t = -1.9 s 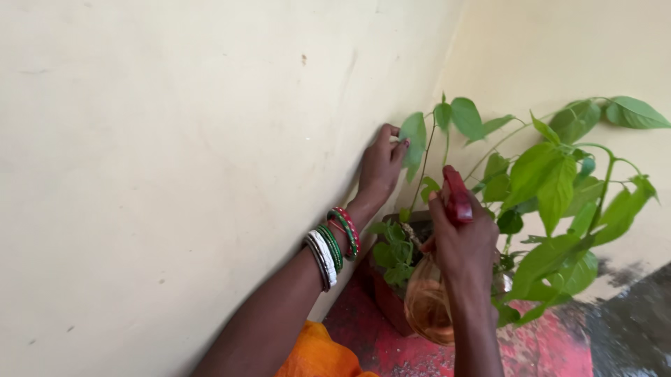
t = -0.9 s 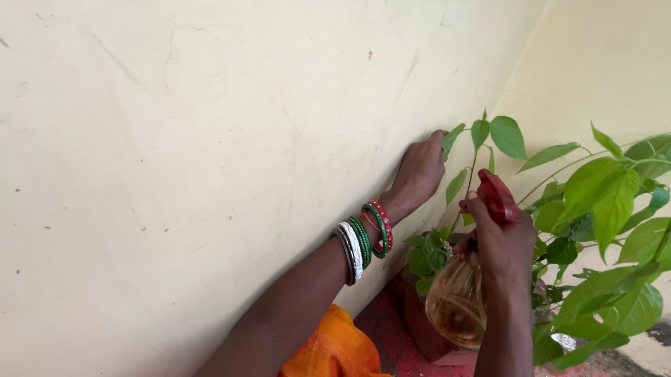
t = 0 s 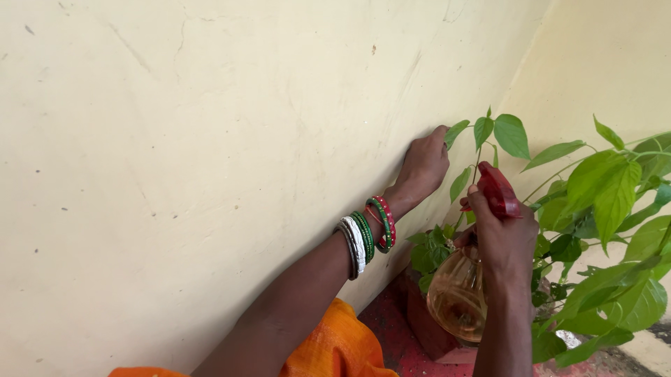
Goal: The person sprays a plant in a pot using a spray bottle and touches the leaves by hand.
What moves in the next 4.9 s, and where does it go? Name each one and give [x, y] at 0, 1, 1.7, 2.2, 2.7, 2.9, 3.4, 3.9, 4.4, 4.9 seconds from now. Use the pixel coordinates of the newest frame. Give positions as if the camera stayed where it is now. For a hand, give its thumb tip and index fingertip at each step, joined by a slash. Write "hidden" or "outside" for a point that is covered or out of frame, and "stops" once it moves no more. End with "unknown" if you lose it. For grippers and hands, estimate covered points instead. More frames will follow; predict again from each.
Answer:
left hand: [443, 146]/[446, 133] [442, 141]/[439, 133] [442, 141]/[439, 135] [442, 143]/[439, 136] [445, 149]/[440, 142] [448, 150]/[443, 144] [441, 153]/[443, 133] [443, 150]/[450, 135] [443, 151]/[451, 139] [437, 159]/[452, 138]
right hand: [475, 192]/[479, 189] [468, 198]/[471, 196] [482, 195]/[496, 180] [495, 191]/[499, 191] [494, 195]/[504, 197] [493, 195]/[500, 200] [477, 198]/[485, 200] [472, 198]/[479, 200] [468, 199]/[477, 195] [464, 198]/[476, 193]

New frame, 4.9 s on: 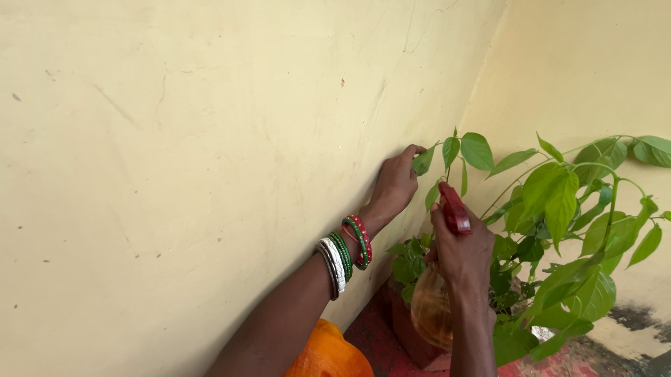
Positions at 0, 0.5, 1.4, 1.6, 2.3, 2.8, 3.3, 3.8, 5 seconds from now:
amber spray bottle with red trigger head: [439, 283] [442, 277] [454, 278] [455, 276] [455, 279] [448, 275] [441, 275] [441, 283] [448, 285]
left hand: [410, 171]/[421, 151] [414, 173]/[423, 144] [519, 123]/[505, 108] [512, 143]/[499, 126] [517, 136]/[515, 110] [443, 157]/[462, 147] [437, 164]/[451, 153] [436, 166]/[449, 156] [438, 170]/[447, 161]
right hand: [434, 208]/[446, 201] [441, 206]/[450, 208] [466, 210]/[475, 212] [469, 208]/[478, 212] [472, 213]/[483, 213] [460, 207]/[465, 215] [452, 207]/[467, 194] [443, 210]/[447, 215] [454, 212]/[458, 224]

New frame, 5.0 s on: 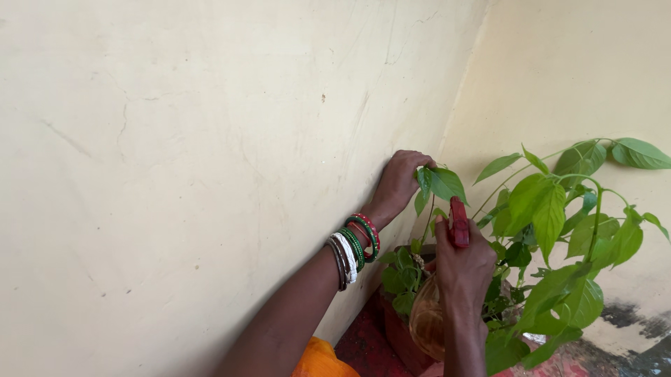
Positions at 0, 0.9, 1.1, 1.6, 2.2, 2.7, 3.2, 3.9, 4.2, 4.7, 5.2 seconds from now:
amber spray bottle with red trigger head: [438, 293] [434, 298] [435, 293] [439, 289] [436, 279] [432, 277] [434, 276] [434, 276] [433, 271] [435, 276] [433, 279]
left hand: [423, 176]/[431, 166] [421, 173]/[428, 164] [423, 170]/[425, 157] [428, 161]/[448, 134] [426, 143]/[432, 146] [426, 146]/[433, 150] [432, 142]/[434, 157] [428, 140]/[434, 165] stops
right hand: [439, 219]/[445, 230] [438, 224]/[442, 232] [447, 222]/[453, 228] [451, 217]/[456, 229] [444, 211]/[450, 214] [435, 213]/[439, 219] [443, 213]/[449, 213] [445, 210]/[449, 210] [439, 208]/[444, 206] [452, 210]/[455, 212] [445, 211]/[445, 220]

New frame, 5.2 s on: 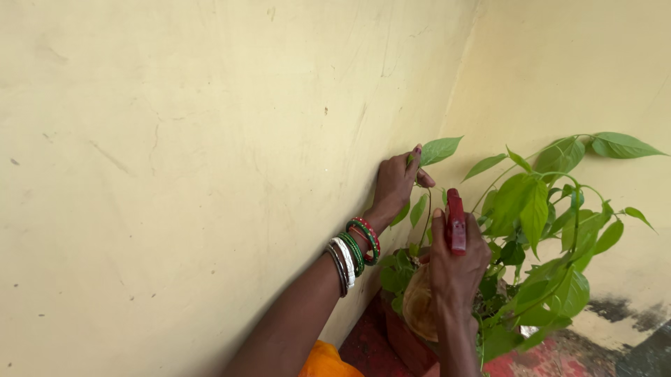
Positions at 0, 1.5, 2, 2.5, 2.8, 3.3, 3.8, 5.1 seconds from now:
amber spray bottle with red trigger head: [432, 278] [536, 318] [480, 285] [453, 249] [464, 269] [495, 284] [464, 277] [453, 283]
left hand: [420, 146]/[429, 168] [443, 178]/[435, 129] [460, 212]/[459, 223] [425, 236]/[457, 234] [437, 243]/[430, 254] [440, 202]/[439, 200] [438, 200]/[435, 192] [428, 196]/[424, 195]
right hand: [440, 211]/[441, 220] [516, 239]/[526, 215] [490, 224]/[500, 204] [452, 231]/[483, 200] [462, 237]/[474, 226] [481, 249]/[487, 236] [451, 247]/[453, 236] [442, 255]/[450, 235]

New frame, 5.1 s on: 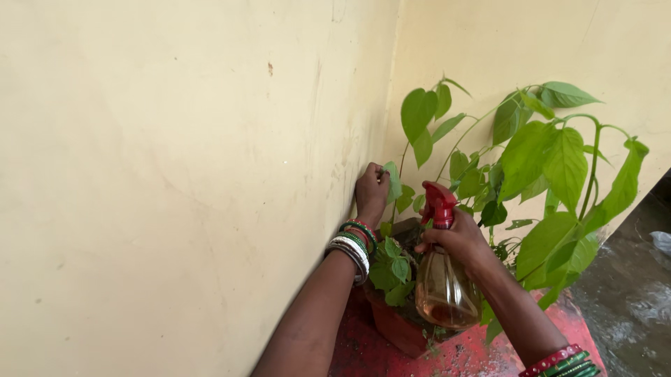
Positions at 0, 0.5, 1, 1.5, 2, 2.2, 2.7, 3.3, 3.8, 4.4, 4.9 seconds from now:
left hand: [388, 172]/[382, 172] [388, 179]/[381, 174] [384, 180]/[386, 176] [388, 185]/[387, 173] [386, 188]/[386, 175] [386, 188]/[384, 173] [385, 194]/[380, 176] [399, 180]/[384, 163] [399, 181]/[394, 173] [404, 186]/[394, 178] [395, 185]/[384, 175]
right hand: [425, 237]/[426, 211] [419, 241]/[419, 223] [420, 242]/[419, 202] [423, 237]/[424, 212] [425, 238]/[424, 216] [427, 240]/[427, 213] [429, 244]/[427, 215] [427, 244]/[422, 221] stops

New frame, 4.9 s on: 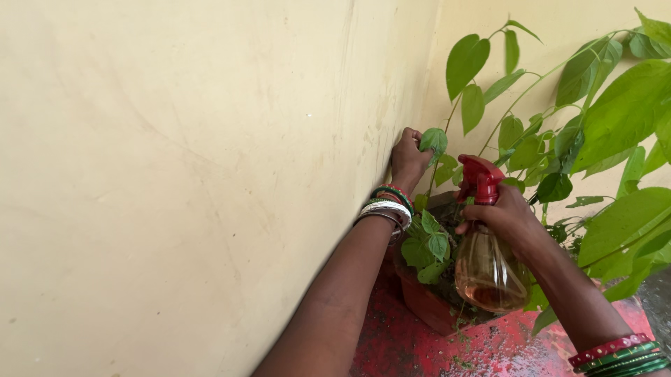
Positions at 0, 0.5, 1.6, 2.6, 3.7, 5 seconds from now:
amber spray bottle with red trigger head: [489, 243] [490, 239] [490, 247] [492, 235] [493, 247] outside
left hand: [431, 150]/[419, 140] [432, 156]/[422, 138] [420, 160]/[419, 141] [419, 164]/[420, 139] [422, 166]/[410, 153] [435, 246]/[436, 237]
right hand: [465, 215]/[465, 189] [469, 212]/[471, 173] [459, 220]/[458, 203] [469, 208]/[469, 166] [462, 220]/[462, 205] [605, 351]/[600, 286]

